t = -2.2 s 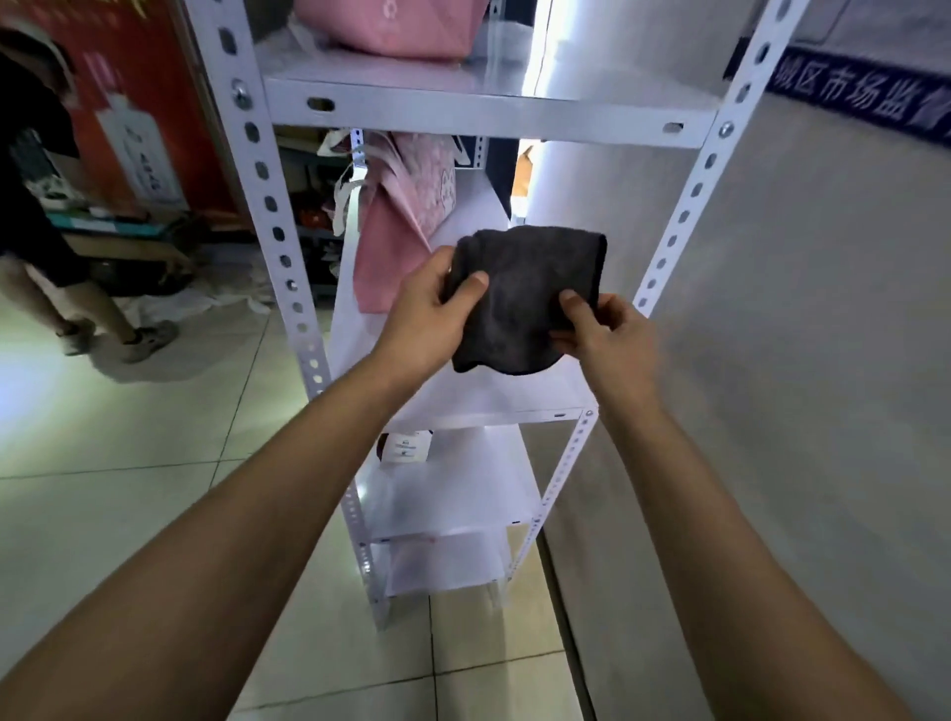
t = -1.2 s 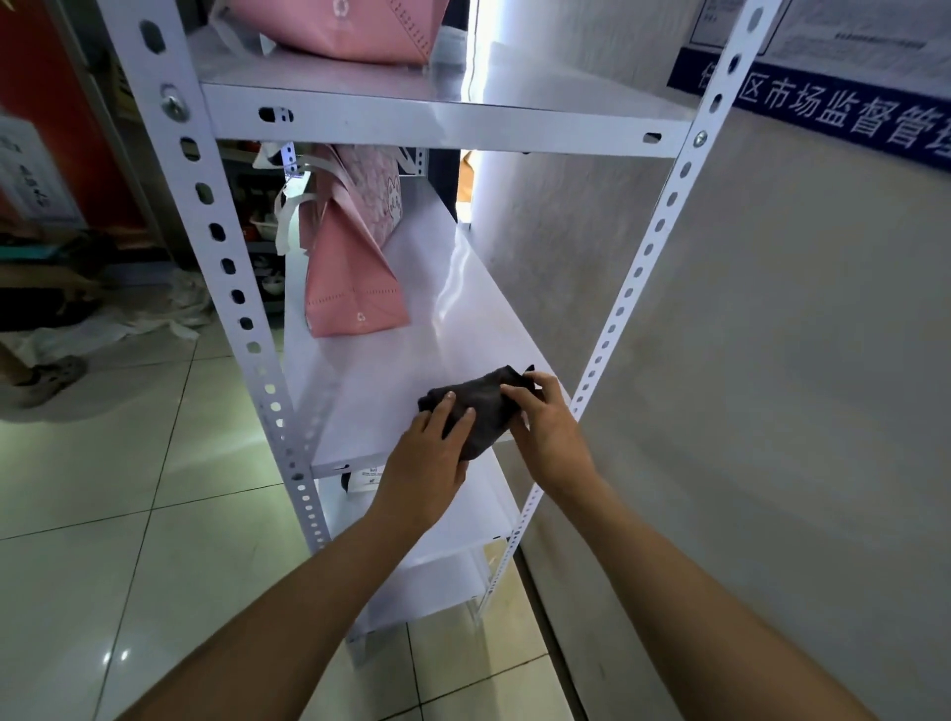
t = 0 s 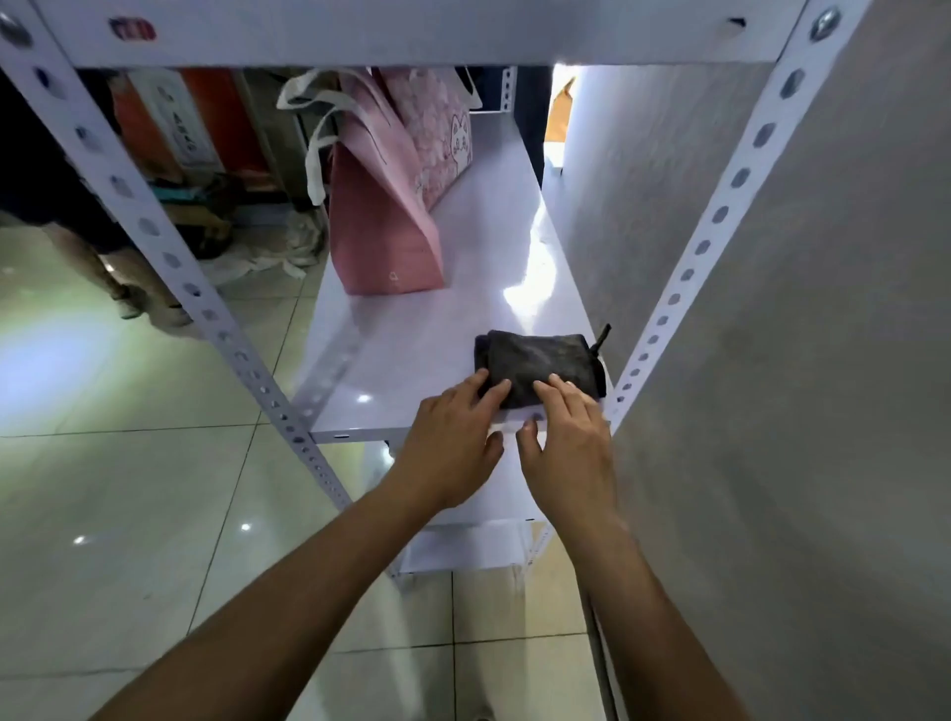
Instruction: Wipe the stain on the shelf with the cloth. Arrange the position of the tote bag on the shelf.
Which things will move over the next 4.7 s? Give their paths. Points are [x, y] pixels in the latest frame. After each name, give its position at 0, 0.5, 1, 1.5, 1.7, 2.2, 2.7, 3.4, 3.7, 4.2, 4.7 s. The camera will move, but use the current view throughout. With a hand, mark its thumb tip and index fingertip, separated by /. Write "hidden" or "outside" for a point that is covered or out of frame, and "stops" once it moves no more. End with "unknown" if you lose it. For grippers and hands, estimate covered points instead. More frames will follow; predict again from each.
left hand: [502, 429]/[502, 380] [356, 479]/[359, 455] [93, 494]/[111, 466] outside outside [28, 223]/[43, 212] [88, 133]/[106, 128] [215, 81]/[231, 83] [242, 61]/[257, 62] [241, 21]/[255, 20] [233, 12]/[245, 14]
right hand: [527, 421]/[539, 381] [388, 462]/[376, 436] [140, 480]/[128, 459] [18, 427]/[19, 403] [36, 360]/[38, 342] [79, 224]/[81, 210] [129, 149]/[138, 140] [248, 101]/[256, 93] [258, 69]/[268, 60] [249, 22]/[261, 16] [223, 19]/[239, 16]

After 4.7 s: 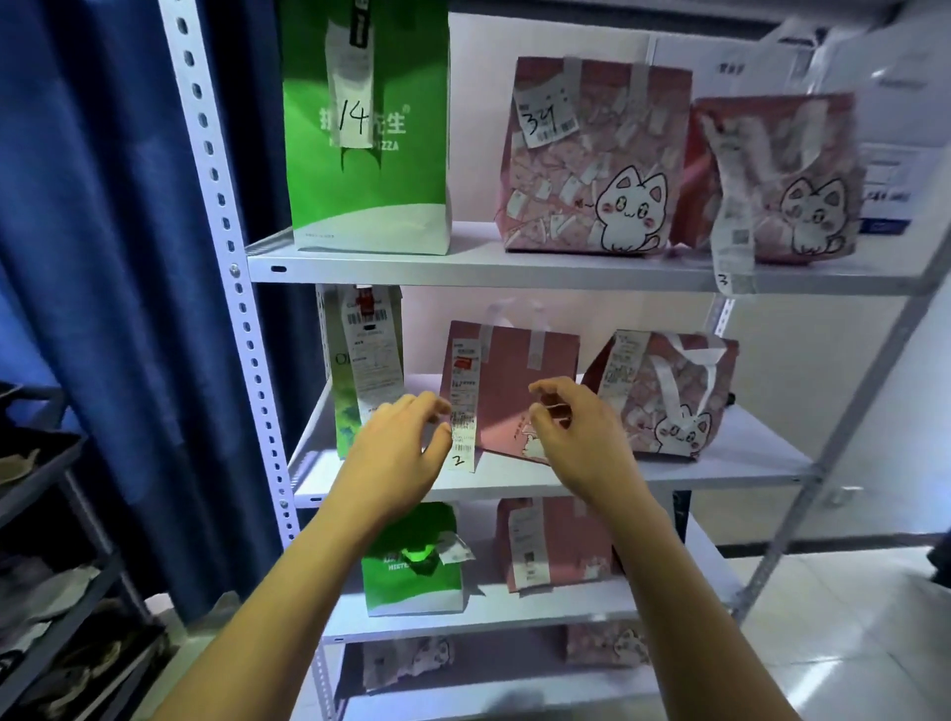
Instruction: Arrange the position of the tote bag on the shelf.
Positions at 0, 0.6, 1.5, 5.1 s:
pink cat-pattern tote bag labeled 1: [666, 394] [666, 394] [677, 390] [663, 212]
green pizza tote bag labeled 14: [369, 131] [369, 131] [369, 131] [319, 190]
left hand: [445, 421]/[451, 410] [545, 448]/[552, 438] [621, 390]/[613, 378] [151, 185]/[174, 224]
right hand: [535, 405]/[532, 389] [573, 481]/[564, 466] [741, 391]/[749, 382] outside

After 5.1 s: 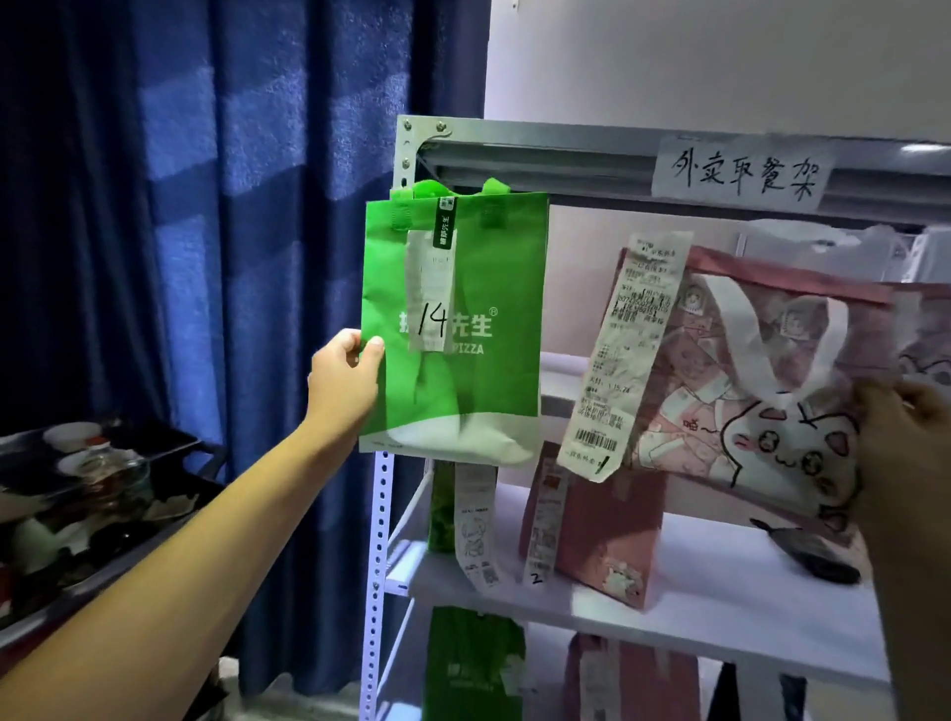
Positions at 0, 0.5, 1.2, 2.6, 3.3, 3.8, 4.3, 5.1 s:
pink cat-pattern tote bag labeled 1: [743, 384] [679, 328] [528, 296] [495, 318] stops
green pizza tote bag labeled 14: [453, 327] [435, 516] [457, 586] [475, 567] [551, 616] [672, 653] [838, 659] [848, 577]
left hand: [374, 342]/[376, 362] [352, 495]/[357, 507] [374, 571]/[382, 583] [404, 549]/[410, 564] [478, 607]/[488, 621] [597, 631]/[607, 638] [756, 633]/[774, 639] [795, 549]/[812, 558]
right hand: outside [786, 317]/[769, 319] [591, 291]/[585, 293] [565, 380]/[578, 370] [621, 591]/[616, 615] [767, 641]/[752, 641] [946, 641]/[930, 643] [929, 542]/[920, 545]

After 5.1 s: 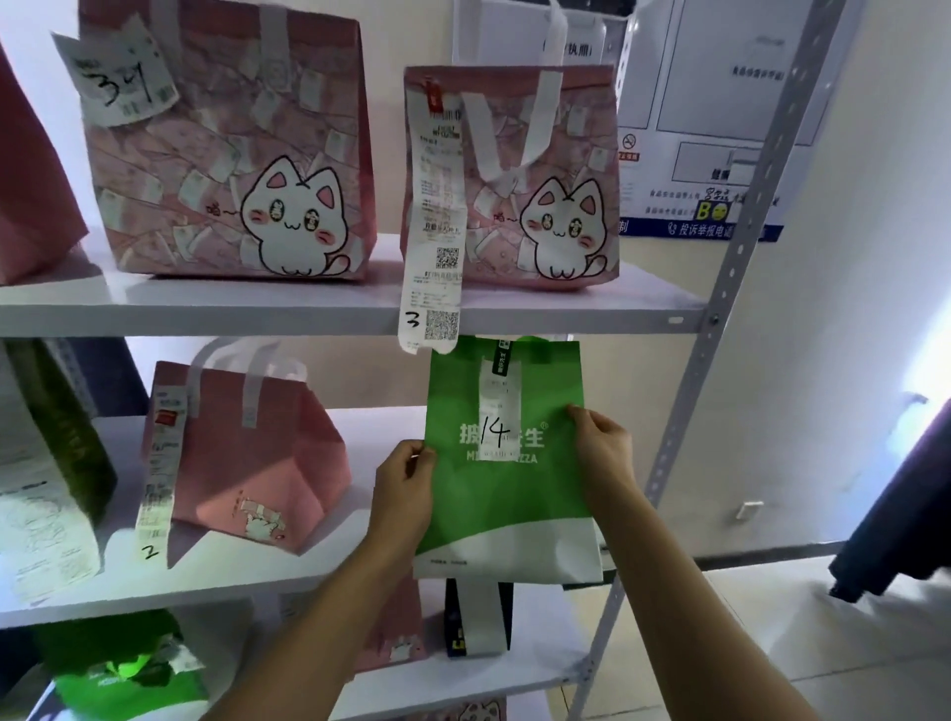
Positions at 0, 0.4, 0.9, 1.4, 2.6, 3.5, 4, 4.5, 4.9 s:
green pizza tote bag labeled 14: [505, 458] [511, 427] [520, 438] [523, 433] [495, 437] stops
plain pink tote bag labeled 2: [245, 453] [245, 453] [245, 453] [245, 453] [245, 453] [241, 456] [250, 469] [243, 485] [198, 479]
left hand: [427, 448]/[443, 455] [440, 439]/[454, 432] [444, 494]/[443, 487] [451, 529]/[447, 497] [285, 564]/[306, 548] [132, 466]/[127, 434] [136, 457]/[152, 453] [118, 463]/[130, 457] [52, 463]/[64, 460]
right hand: [573, 407]/[560, 413] [575, 408]/[559, 401] [566, 485]/[564, 486] [571, 514]/[578, 495] [397, 507]/[386, 496] [278, 466]/[286, 444] [299, 450]/[307, 429] [301, 463]/[313, 438] [216, 378]/[224, 345]

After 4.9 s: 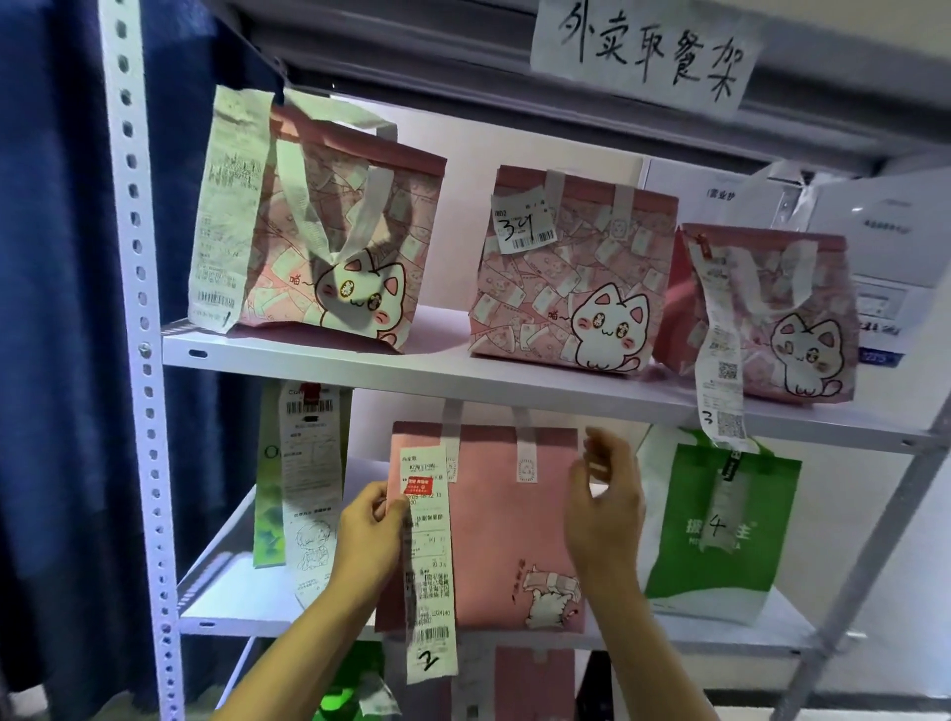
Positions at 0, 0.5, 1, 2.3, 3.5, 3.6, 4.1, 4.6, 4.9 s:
plain pink tote bag labeled 2: [483, 528] [480, 529] [470, 535] [401, 692] [365, 713] [378, 708] [441, 678] [468, 656] [494, 626]
pink cat-pattern tote bag labeled 39: [572, 271] [570, 270] [562, 276] [736, 603] [537, 526] [524, 521] [512, 491] [524, 500] [524, 500]
left hand: [404, 497]/[415, 496] [397, 497]/[408, 493] [388, 498]/[400, 493] [304, 657]/[320, 655] [262, 708]/[284, 694] [284, 699]/[303, 684] [354, 654]/[370, 649] [374, 626]/[390, 615] [392, 594]/[411, 583]
right hand: [582, 449]/[588, 424] [635, 301]/[676, 284] [645, 294]/[629, 310] [875, 685]/[851, 679] [591, 542]/[581, 546] [577, 539]/[567, 542] [559, 519]/[553, 518] [602, 560]/[580, 564] [617, 615]/[608, 616]

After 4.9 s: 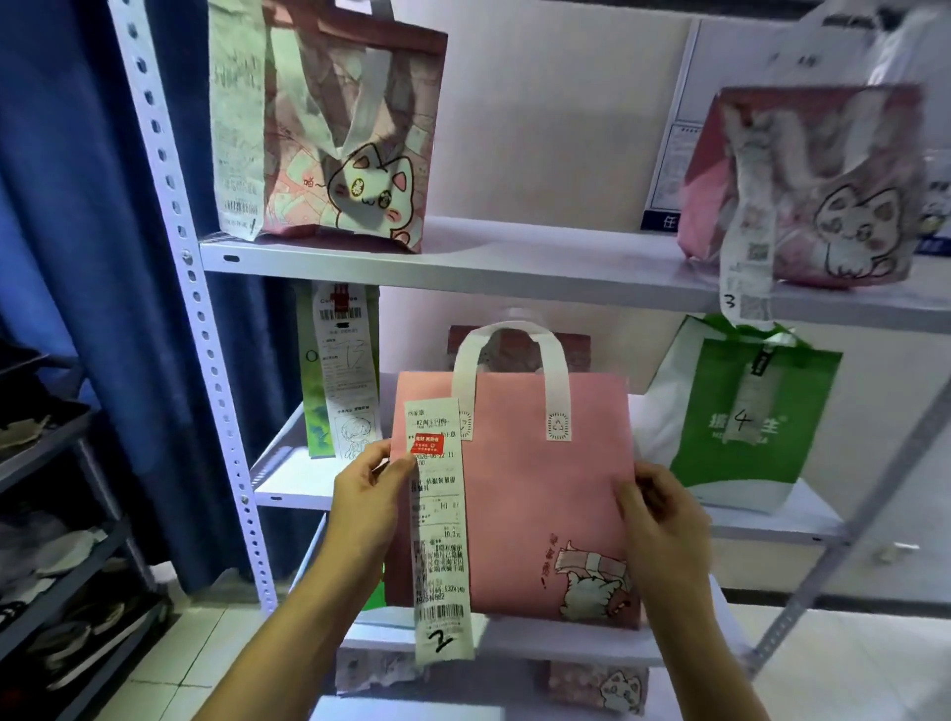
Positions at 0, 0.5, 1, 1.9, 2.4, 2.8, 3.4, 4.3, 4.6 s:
plain pink tote bag labeled 2: [513, 495] [582, 368] [597, 199] [564, 182] [567, 174] [567, 184] [567, 184] hidden hidden
left hand: [413, 456]/[429, 448] [431, 317]/[445, 270] [480, 119]/[479, 112] [495, 208]/[473, 174] [484, 220]/[481, 190] [471, 247]/[491, 221] [550, 445]/[572, 437] [654, 609]/[670, 597] [638, 594]/[642, 576]
right hand: [617, 476]/[607, 474] [747, 313]/[757, 293] [736, 129]/[743, 128] [678, 170]/[690, 148] [670, 210]/[690, 165] [664, 236]/[675, 213] [669, 436]/[660, 418] [741, 617]/[728, 603] [714, 586]/[706, 573]

